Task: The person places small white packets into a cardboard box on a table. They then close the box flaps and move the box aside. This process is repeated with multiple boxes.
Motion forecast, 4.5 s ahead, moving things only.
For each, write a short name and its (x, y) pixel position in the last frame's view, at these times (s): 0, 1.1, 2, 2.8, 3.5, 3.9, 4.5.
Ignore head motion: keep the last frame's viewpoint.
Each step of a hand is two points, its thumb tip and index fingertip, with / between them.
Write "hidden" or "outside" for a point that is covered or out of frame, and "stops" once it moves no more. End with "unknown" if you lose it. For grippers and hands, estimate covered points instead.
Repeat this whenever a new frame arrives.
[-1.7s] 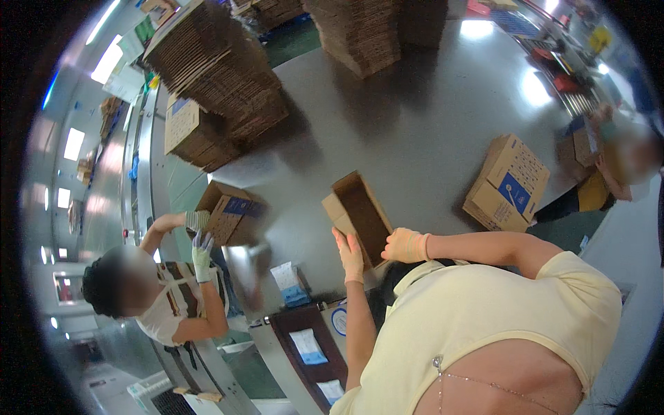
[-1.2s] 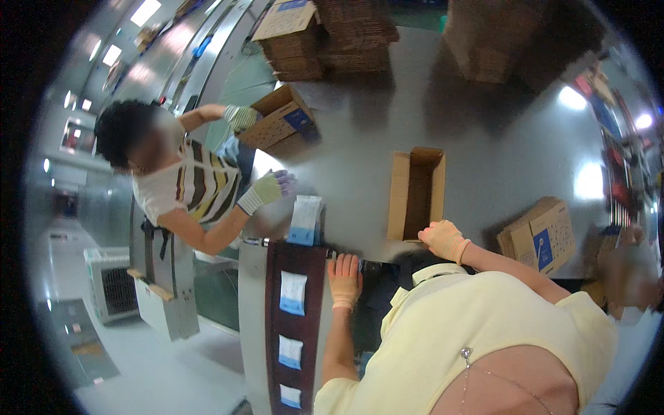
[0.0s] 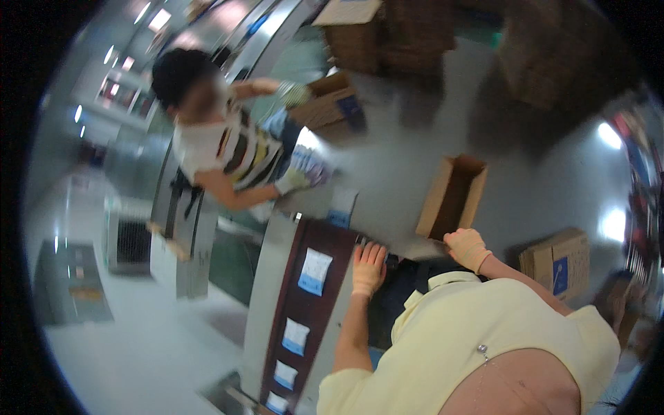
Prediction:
brown cardboard box with blue label: (453, 199) (462, 215) (458, 218) (458, 219) (450, 215) (446, 213) (443, 218)
bunch of white and blue packets: hidden hidden hidden hidden hidden (278, 387) (290, 331)
left hand: (383, 264)/(384, 248) (382, 296)/(384, 278) (379, 298)/(381, 280) (377, 298)/(380, 280) (380, 293)/(381, 275) (376, 290)/(373, 273) (290, 330)/(279, 322)
right hand: (451, 249)/(452, 244) (460, 280)/(459, 274) (457, 282)/(457, 276) (455, 281)/(455, 275) (454, 276)/(454, 270) (453, 273)/(452, 268) (450, 277)/(448, 271)

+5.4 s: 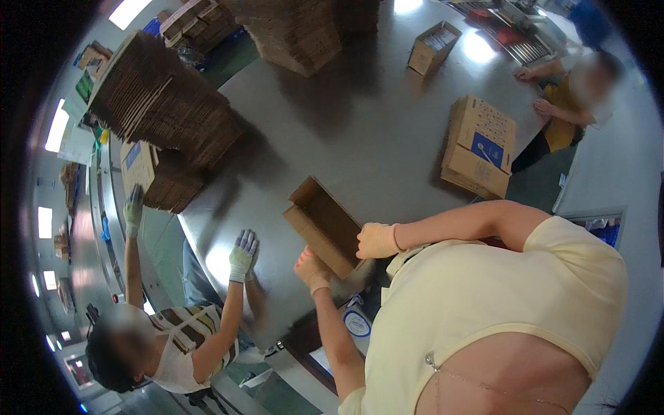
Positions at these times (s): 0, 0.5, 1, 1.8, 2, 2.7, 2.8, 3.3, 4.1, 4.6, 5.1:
bunch of white and blue packets: (346, 305) (345, 218) (355, 227) (351, 245) (350, 250) (346, 247) (352, 239) (355, 233) (357, 244) (351, 245) (349, 246)
bunch of white and blue packets: hidden hidden hidden (375, 403) (362, 392) (288, 297) (298, 274) (285, 247) (341, 234) (336, 218) (336, 218)
bunch of white and blue packets: hidden hidden hidden hidden hidden hidden hidden hidden hidden (384, 410) (329, 373)
left hand: (320, 260)/(306, 250) (342, 239)/(320, 224) (323, 225)/(312, 212) (337, 298)/(331, 292) (342, 381)/(333, 383) (294, 298)/(286, 298) (306, 282)/(293, 277) (297, 253)/(283, 240) (333, 213)/(330, 214) (330, 355)/(321, 353) (327, 373)/(326, 378)

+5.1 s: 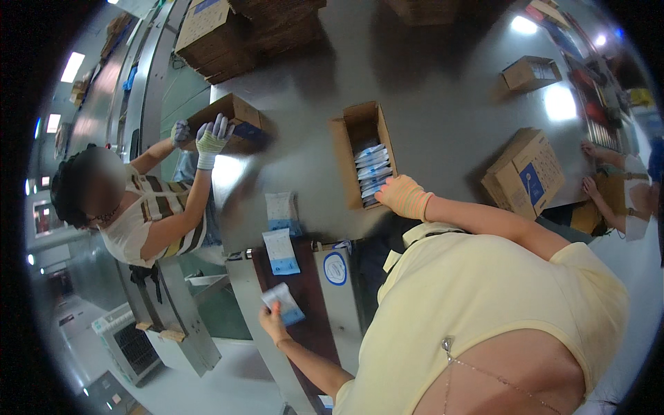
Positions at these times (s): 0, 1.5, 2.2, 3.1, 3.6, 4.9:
brown cardboard box with blue label: (364, 157) (390, 148) (575, 110) (604, 109) stops
brown cardboard box with blue label: (527, 174) (527, 174) (527, 174) (503, 120) (420, 105) (381, 153)
bunch of white and blue packets: (376, 189) (367, 176) hidden hidden hidden hidden
bunch of white and blue packets: (282, 304) (359, 125) hidden hidden hidden hidden
left hand: (279, 303)/(275, 307) (352, 145)/(335, 119) (451, 152)/(450, 138) (475, 147)/(459, 123) (383, 137)/(394, 135) (370, 177)/(369, 165)
right hand: (392, 203)/(386, 199) (380, 203)/(379, 199) (554, 131)/(557, 133) (501, 163)/(519, 168) (456, 150)/(483, 127) (419, 179)/(411, 165)

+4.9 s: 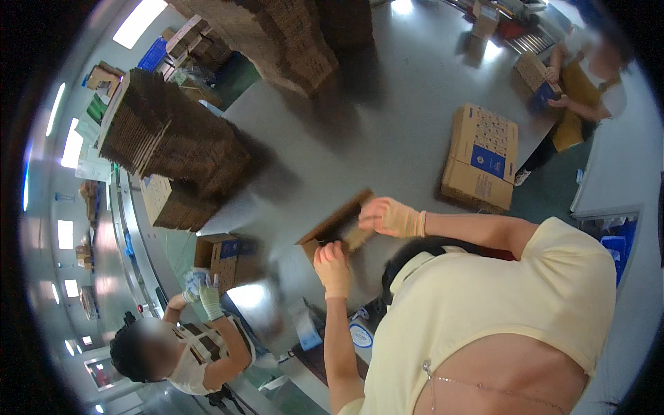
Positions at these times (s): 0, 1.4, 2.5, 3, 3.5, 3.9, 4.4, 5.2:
left hand: (342, 250)/(335, 242) (343, 244)/(317, 252) (371, 315)/(355, 309) stops
right hand: (379, 231)/(363, 225) (386, 253)/(383, 252) (384, 259)/(385, 253) stops

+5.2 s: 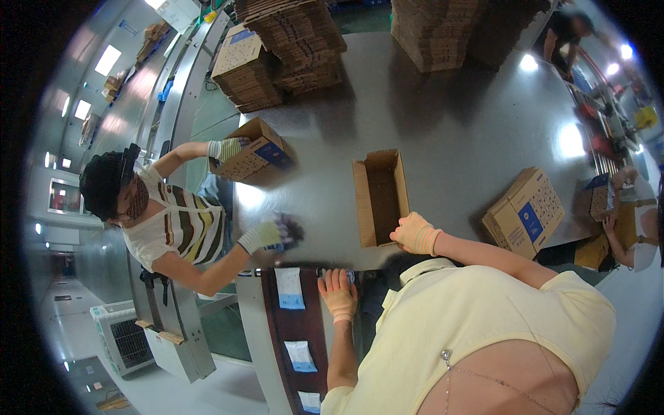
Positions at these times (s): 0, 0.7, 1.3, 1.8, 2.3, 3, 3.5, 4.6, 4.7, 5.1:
brown cardboard box with blue label: (381, 199) (367, 210) (373, 205) (371, 208) (361, 207) (360, 198) (358, 193) (363, 202) stops
bunch of white and blue packets: hidden hidden (305, 394) (300, 354) (292, 241) (336, 219) (376, 206) (376, 224) stops
bunch of white and blue packets: hidden hidden hidden hidden hidden hidden hidden (304, 364) (304, 364) (283, 305)
left hand: (352, 285)/(343, 271) (354, 284)/(344, 269) (338, 309)/(324, 299) (300, 360)/(286, 357) (292, 249)/(282, 246) (326, 233)/(316, 218) (369, 225)/(357, 203) (342, 250)/(339, 239) (305, 290)/(299, 282) (280, 304)/(277, 306)
right hand: (401, 245)/(402, 239) (393, 249)/(390, 247) (400, 244)/(397, 242) (395, 250)/(392, 248) (393, 249)/(390, 247) (387, 245)/(380, 241) (379, 246)/(373, 242) (387, 244)/(385, 243) stops

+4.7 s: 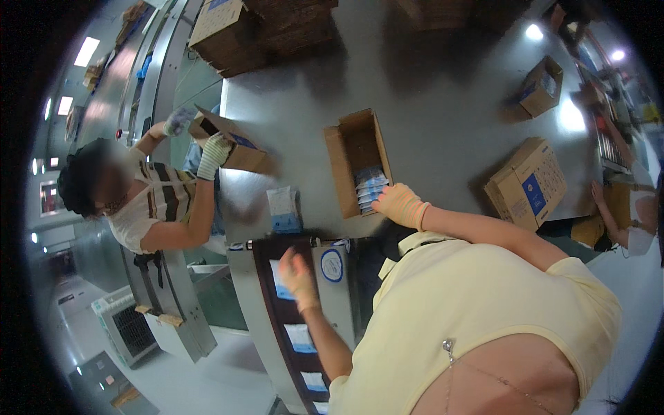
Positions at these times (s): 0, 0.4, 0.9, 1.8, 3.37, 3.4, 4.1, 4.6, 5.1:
brown cardboard box with blue label: (358, 165) (360, 164) (359, 161) (357, 152) (365, 153) (364, 152) (361, 156) (354, 155) (350, 154)
bunch of white and blue packets: (370, 192) (370, 188) (375, 182) (382, 173) (368, 187) (367, 187) (368, 184) (368, 180) (373, 177)
bunch of white and blue packets: (300, 338) (277, 278) (320, 183) (367, 157) stops
bunch of white and blue packets: hidden hidden hidden hidden (309, 357) (307, 354) (279, 213) (321, 178) (345, 131)
left hand: (299, 260)/(292, 252) (274, 275)/(272, 278) (318, 196)/(303, 185) (364, 167)/(349, 133) (314, 359)/(296, 355) (312, 356)/(295, 354) (269, 215)/(264, 214) (328, 189)/(319, 177) (351, 148)/(334, 126)
right hand: (385, 210)/(382, 208) (389, 208)/(383, 206) (385, 210)/(385, 207) (374, 207)/(372, 203) (388, 195)/(384, 194) (388, 196)/(383, 194) (385, 203)/(381, 201) (379, 205)/(376, 202) (375, 202)/(371, 198)

